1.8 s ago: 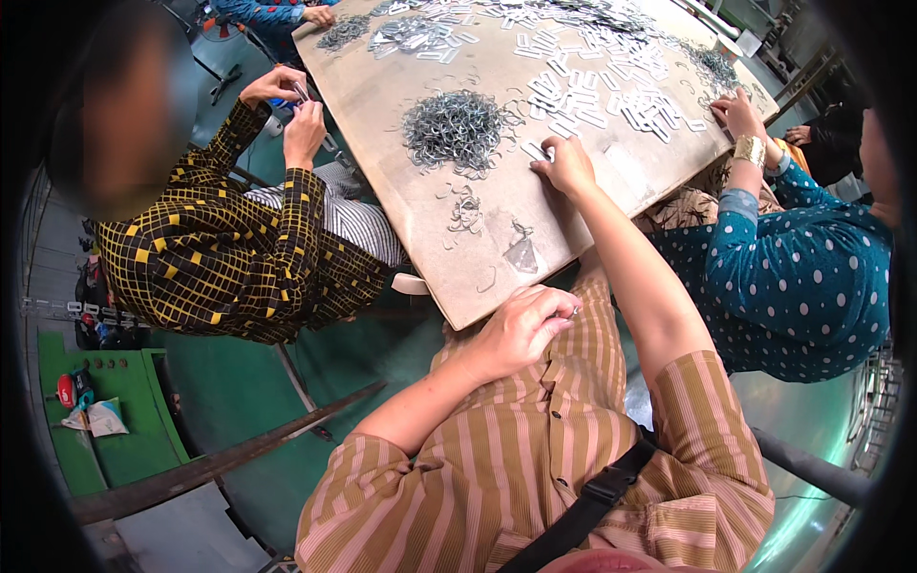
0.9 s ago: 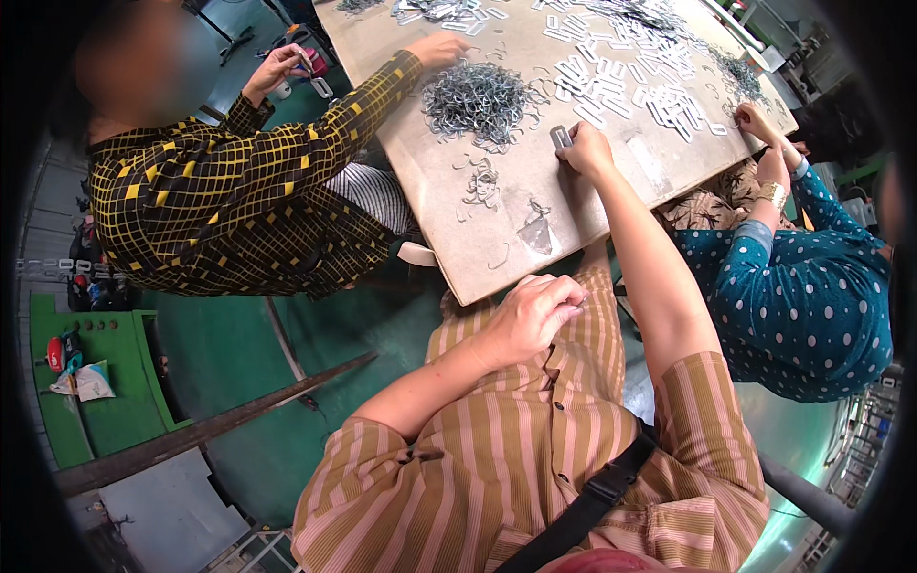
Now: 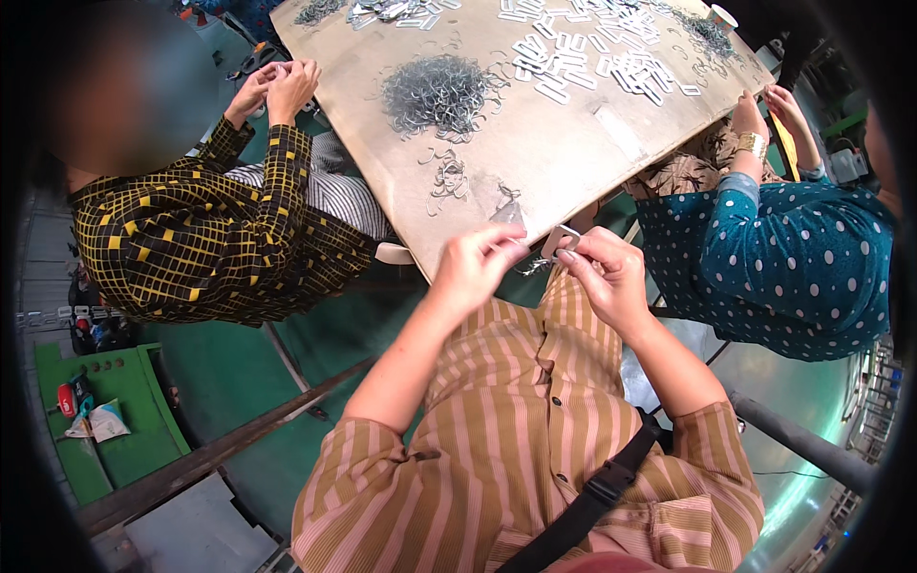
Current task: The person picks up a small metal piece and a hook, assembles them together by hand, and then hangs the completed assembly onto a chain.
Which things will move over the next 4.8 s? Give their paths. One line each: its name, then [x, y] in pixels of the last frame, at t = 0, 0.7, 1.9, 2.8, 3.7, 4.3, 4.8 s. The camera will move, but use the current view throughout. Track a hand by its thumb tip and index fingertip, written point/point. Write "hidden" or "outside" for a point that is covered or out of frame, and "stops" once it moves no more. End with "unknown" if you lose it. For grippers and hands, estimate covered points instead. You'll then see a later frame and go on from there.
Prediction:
long chain of metal plates and hooks: [537, 266] [554, 272] [569, 275] [557, 232] [573, 268] [579, 236] [581, 239]
slotted metal plate: [560, 241] [551, 252] [571, 270] [558, 235] hidden hidden hidden
slotted metal plate: hidden hidden hidden [575, 172] [588, 225] [576, 195] [572, 209]
left hand: [514, 248]/[520, 237] [460, 199]/[453, 195] [562, 265]/[563, 259] [543, 231]/[542, 220] [428, 157]/[428, 161] [565, 209]/[565, 197] [556, 213]/[559, 207]
right hand: [563, 256]/[560, 241] [564, 267]/[560, 255] [588, 144]/[589, 145] [578, 185]/[577, 183] [596, 240]/[600, 236] [584, 217]/[590, 210] [591, 151]/[582, 148]

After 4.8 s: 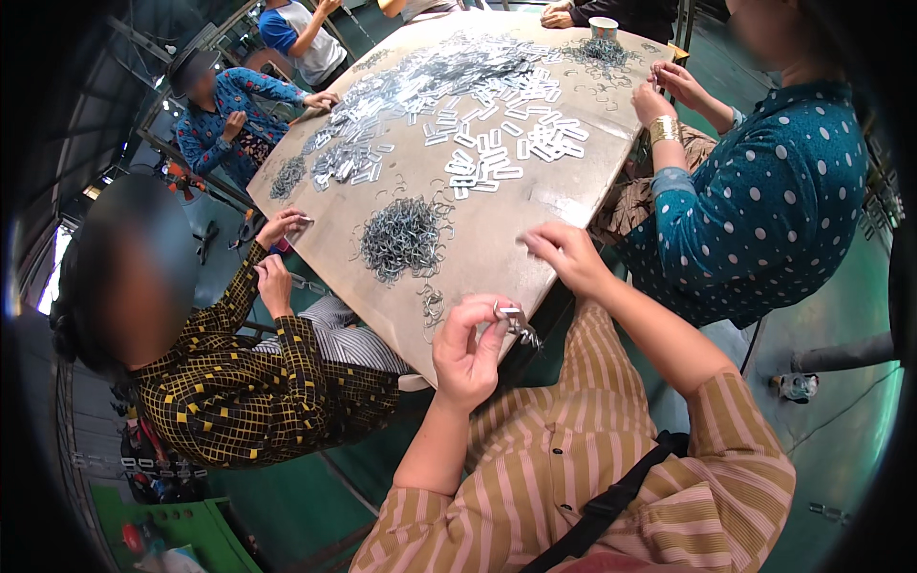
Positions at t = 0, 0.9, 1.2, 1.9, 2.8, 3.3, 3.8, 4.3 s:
long chain of metal plates and hooks: [524, 331] [529, 363] [530, 350] [560, 349] [561, 317] [567, 325] [557, 320] [546, 289]
slotted metal plate: [509, 312] [530, 347] [531, 339] hidden hidden hidden hidden hidden
slotted metal plate: hidden [493, 196] [501, 258] [539, 308] [552, 302] [557, 304] [550, 288] [549, 265]
small wire hook: hidden hidden hidden hidden hidden [472, 281] [519, 279] [540, 256]
left hand: [499, 320]/[496, 316] [526, 355]/[523, 348] [522, 346]/[521, 339] [537, 340]/[532, 330] [450, 293]/[447, 293] [471, 289]/[471, 289] [516, 291]/[512, 287] [536, 276]/[531, 269]
right hand: [528, 244]/[523, 243] [501, 203]/[505, 196] [510, 269]/[509, 266] [548, 317]/[543, 309] [559, 316]/[556, 310] [564, 314]/[563, 307] [557, 300]/[556, 290] [545, 280]/[548, 268]

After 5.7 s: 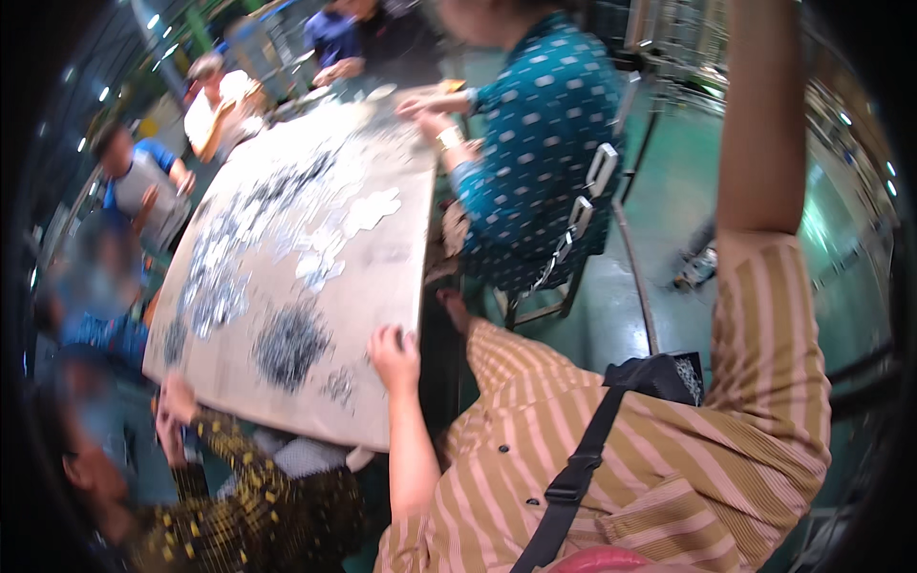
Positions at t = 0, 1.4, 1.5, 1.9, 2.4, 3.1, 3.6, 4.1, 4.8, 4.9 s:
long chain of metal plates and hooks: [579, 222] [830, 268] [830, 267] [839, 275] [815, 289] [815, 289] [819, 289] [819, 284] [807, 287] [807, 287]
left hand: [406, 338]/[397, 331] [392, 348]/[387, 343] [389, 349]/[384, 344] [387, 355]/[382, 351] [391, 352]/[385, 346] [390, 353]/[384, 347] [388, 354]/[383, 348] [387, 355]/[381, 347] [394, 359]/[388, 350] [398, 353]/[393, 344]

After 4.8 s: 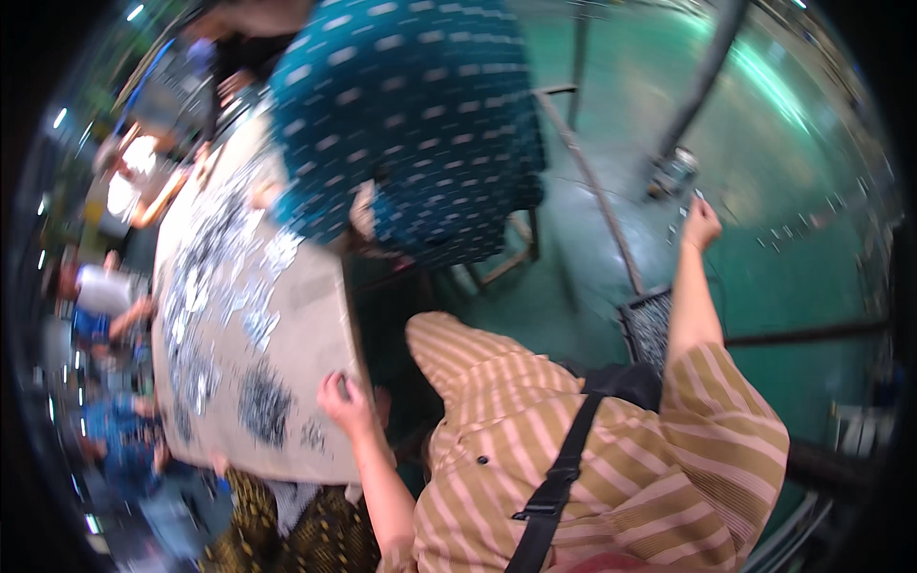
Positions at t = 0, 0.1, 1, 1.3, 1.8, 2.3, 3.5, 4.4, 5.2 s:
short metal plate and hook assembly: [685, 215] [668, 213] [516, 236] [419, 348] [366, 401] [378, 414] hidden [379, 418] [383, 408]
slotted metal plate: hidden hidden hidden hidden hidden hidden [323, 310] [357, 399] [365, 395]
left hand: [349, 382]/[340, 375] [350, 376]/[343, 369] [324, 370]/[326, 366] [384, 369]/[363, 352] [359, 407]/[351, 406] [381, 422]/[373, 420] [390, 420]/[382, 416] [366, 422]/[364, 417] [306, 415]/[306, 416]
right hand: [694, 194]/[698, 198] [683, 187]/[688, 189] [523, 215]/[520, 215] [420, 314]/[412, 314] [370, 391]/[366, 385] [294, 261]/[294, 220] [328, 309]/[321, 297] [365, 403]/[364, 397] [375, 394]/[372, 389]

